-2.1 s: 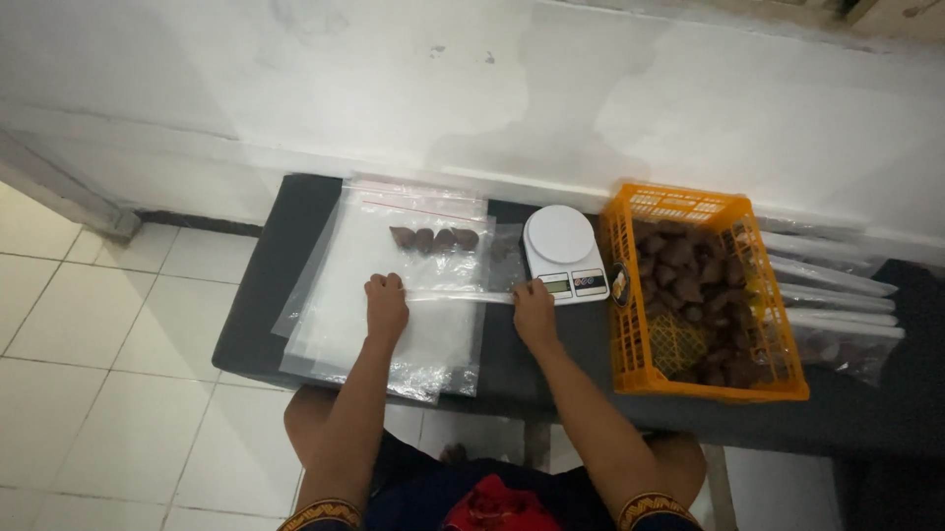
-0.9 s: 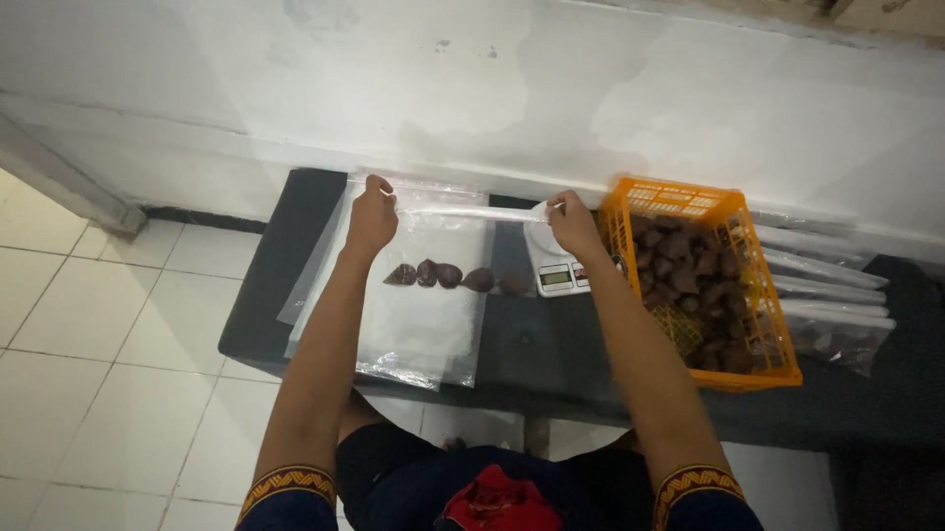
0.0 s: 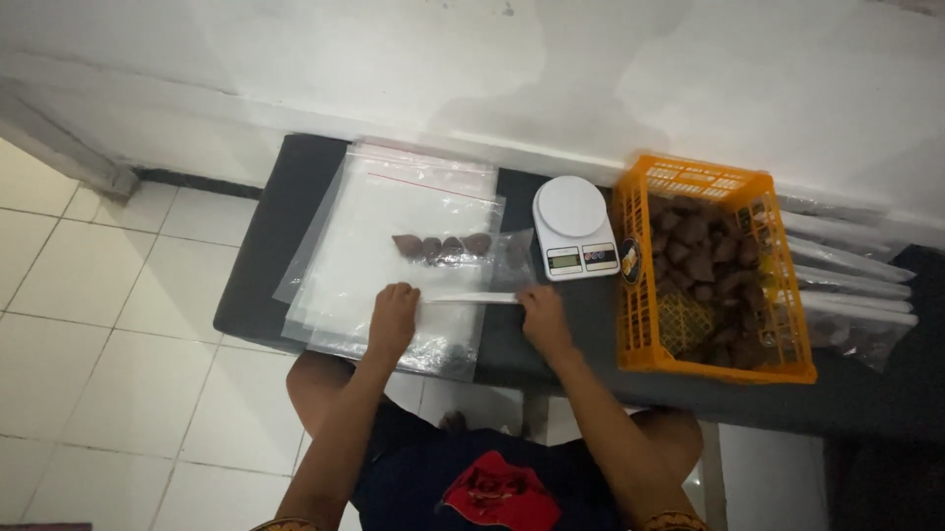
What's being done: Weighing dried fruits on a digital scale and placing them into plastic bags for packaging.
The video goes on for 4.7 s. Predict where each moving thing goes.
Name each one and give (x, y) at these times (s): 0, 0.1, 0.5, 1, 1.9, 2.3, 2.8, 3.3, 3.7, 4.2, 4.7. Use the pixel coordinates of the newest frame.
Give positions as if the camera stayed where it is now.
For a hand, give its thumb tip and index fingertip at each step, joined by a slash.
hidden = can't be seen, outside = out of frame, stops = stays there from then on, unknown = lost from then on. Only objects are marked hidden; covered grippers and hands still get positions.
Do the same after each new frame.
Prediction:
clear plastic bag filled with brown fruits: (465, 268) (466, 267) (467, 262) (469, 262) (469, 259) (467, 257) (456, 249) (524, 266) (775, 344) (918, 427) (858, 336)
left hand: (404, 308)/(415, 298) (407, 312)/(414, 299) (405, 293)/(410, 288) (416, 291)/(420, 288) (423, 270)/(420, 260) (415, 263)/(428, 252) (422, 274)/(412, 261) (447, 301)/(428, 272) (532, 279)/(519, 251) (765, 391)/(790, 359) (770, 395)/(788, 360)
right hand: (525, 299)/(518, 297) (521, 307)/(515, 298) (527, 287)/(520, 286) (523, 293)/(518, 288) (519, 266)/(515, 264) (495, 270)/(500, 253) (460, 248)/(459, 245) (549, 260)/(535, 256) (824, 347)/(811, 329) outside (851, 335)/(844, 326)

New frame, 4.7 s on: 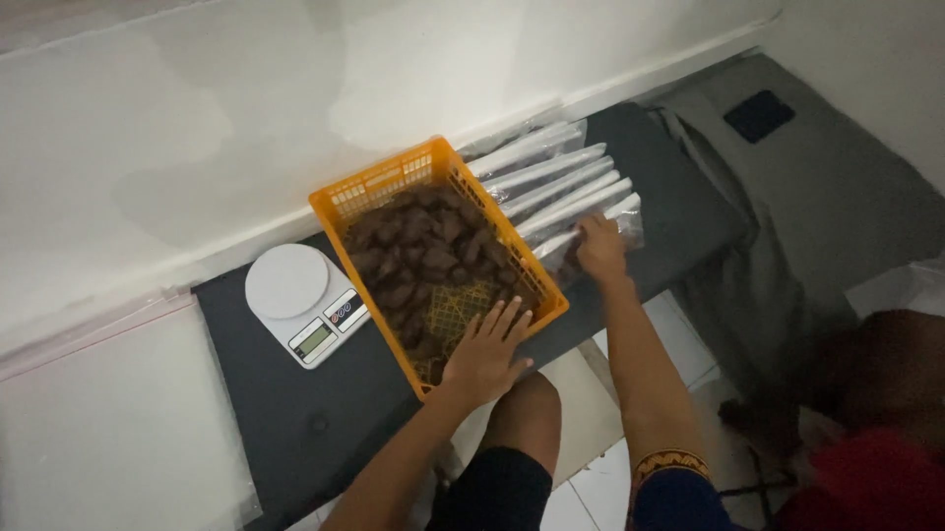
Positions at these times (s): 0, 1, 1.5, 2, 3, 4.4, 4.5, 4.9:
left hand: (529, 360)/(529, 315) (536, 363)/(523, 310) (533, 368)/(521, 310) (537, 367)/(519, 310) (390, 356)/(374, 356) (267, 487)/(210, 460) (263, 488)/(209, 460) (266, 479)/(216, 451)
right hand: (587, 236)/(578, 232) (543, 284)/(600, 230) (545, 283)/(598, 235) (545, 281)/(596, 236) (424, 304)/(449, 262) (357, 371)/(367, 325) (361, 370)/(369, 321) (347, 370)/(365, 319)

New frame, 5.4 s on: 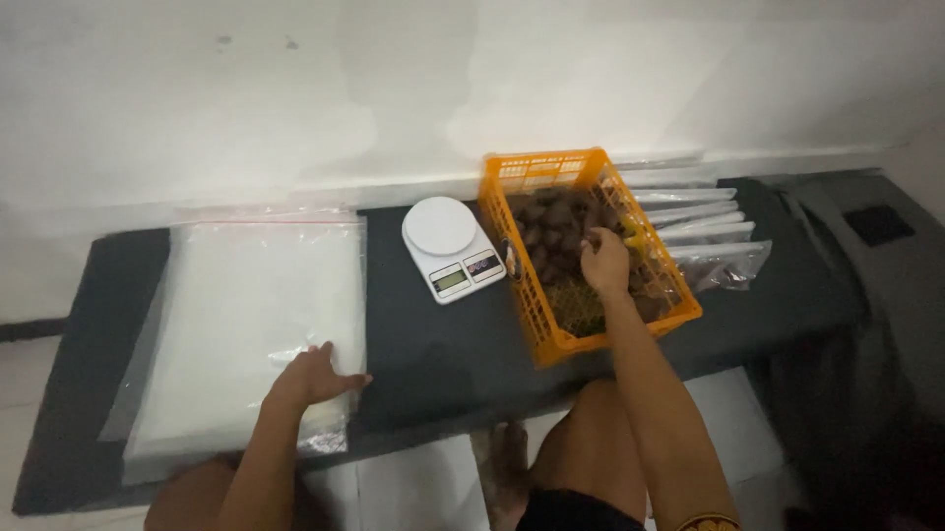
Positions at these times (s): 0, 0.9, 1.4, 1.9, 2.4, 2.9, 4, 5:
brown teardrop-shaped fruit: hidden hidden (549, 231) (435, 214) (429, 210) stops
brown teardrop-shaped fruit: hidden hidden hidden hidden hidden hidden (578, 246) (423, 263)
left hand: (373, 380)/(328, 347) (365, 354)/(324, 345) (381, 300)/(364, 287) (399, 286)/(393, 272) (397, 293)/(392, 279) (397, 296)/(393, 283) (400, 309)/(397, 295) (427, 275)/(413, 255)
right hand: (586, 241)/(590, 230) (576, 258)/(575, 263) (556, 220)/(558, 204) (440, 224)/(438, 214) (434, 212)/(431, 195) (429, 197)/(427, 183) (565, 236)/(580, 263) (478, 246)/(476, 242)

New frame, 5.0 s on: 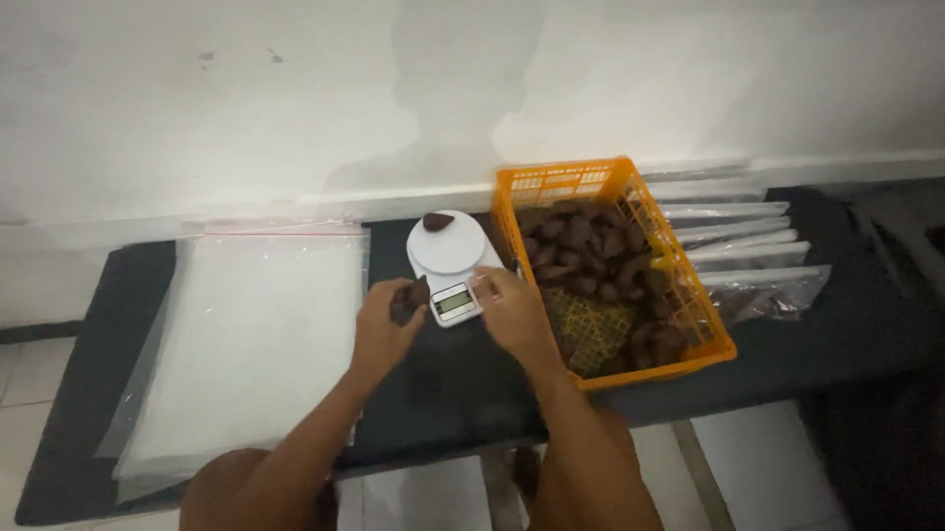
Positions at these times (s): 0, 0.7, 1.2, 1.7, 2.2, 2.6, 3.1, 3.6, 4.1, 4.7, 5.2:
brown teardrop-shaped fruit: (418, 294) (440, 245) (431, 244) stops
brown teardrop-shaped fruit: hidden hidden hidden (569, 282) (502, 293) (400, 329) (447, 272) (465, 227) stops
left hand: (423, 307)/(408, 283) (429, 260)/(433, 244) (401, 314)/(398, 301) (386, 329)/(386, 323) (397, 331)/(397, 319) (394, 336)/(390, 311) (355, 329)/(366, 300) (339, 328)/(351, 294) (344, 324)/(351, 296) (354, 317)/(363, 308) (355, 319)/(364, 311)
right hand: (474, 280)/(475, 274) (557, 260)/(548, 259) (612, 266)/(610, 257) (569, 287)/(565, 280) (528, 297)/(530, 289) (426, 337)/(425, 324) (452, 285)/(459, 258) (462, 233)/(475, 219) (473, 213)/(482, 200) (657, 327)/(656, 299) (644, 334)/(656, 301)

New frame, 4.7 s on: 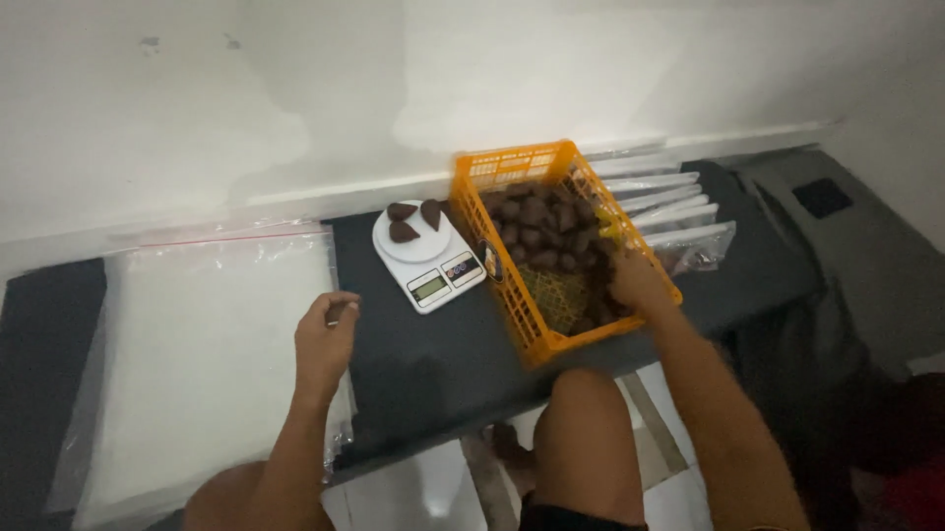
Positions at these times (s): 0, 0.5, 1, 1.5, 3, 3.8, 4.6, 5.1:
brown teardrop-shaped fruit: hidden hidden (586, 244) (418, 315) (460, 244) (424, 227) stops
left hand: (350, 306)/(356, 298) (353, 308)/(359, 299) (355, 303)/(361, 297) (405, 322)/(402, 305) (388, 310)/(391, 301) (388, 305)/(391, 298) (395, 313)/(397, 308) (391, 316)/(391, 309)
right hand: (617, 286)/(612, 262) (605, 294)/(611, 264) (595, 240)/(592, 227) (416, 337)/(424, 287) (463, 245)/(464, 233) (431, 232)/(425, 221) (623, 256)/(628, 247) (590, 292)/(605, 283)

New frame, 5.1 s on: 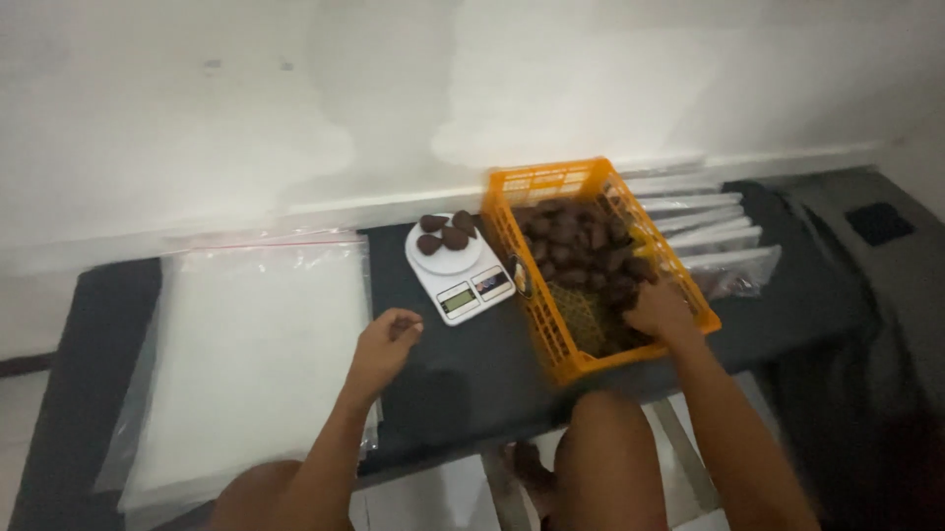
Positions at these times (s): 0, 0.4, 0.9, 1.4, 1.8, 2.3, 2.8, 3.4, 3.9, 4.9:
brown teardrop-shaped fruit: (628, 305) (511, 282) (426, 311) (471, 290) (447, 266) (445, 257) stops
empty clear zip bag with red seal: (258, 357) (258, 357) (258, 357) (258, 357) (258, 357) (258, 357) (258, 357) (263, 353) (270, 375) (308, 354)
left hand: (417, 326)/(417, 319) (429, 319)/(425, 312) (429, 310)/(421, 299) (419, 316)/(411, 303) (414, 314)/(411, 303) (398, 312)/(393, 300) (365, 364)/(350, 355) (296, 331)/(294, 323) (336, 289)/(293, 279) (201, 182)/(224, 180)
right hand: (618, 312)/(634, 303) (511, 297)/(499, 261) (425, 332)/(421, 297) (465, 300)/(466, 277) (439, 276)/(451, 259) (451, 278)/(459, 258) (499, 311)/(503, 303) (504, 304)/(502, 297) (493, 312)/(493, 293) (459, 339)/(458, 342)

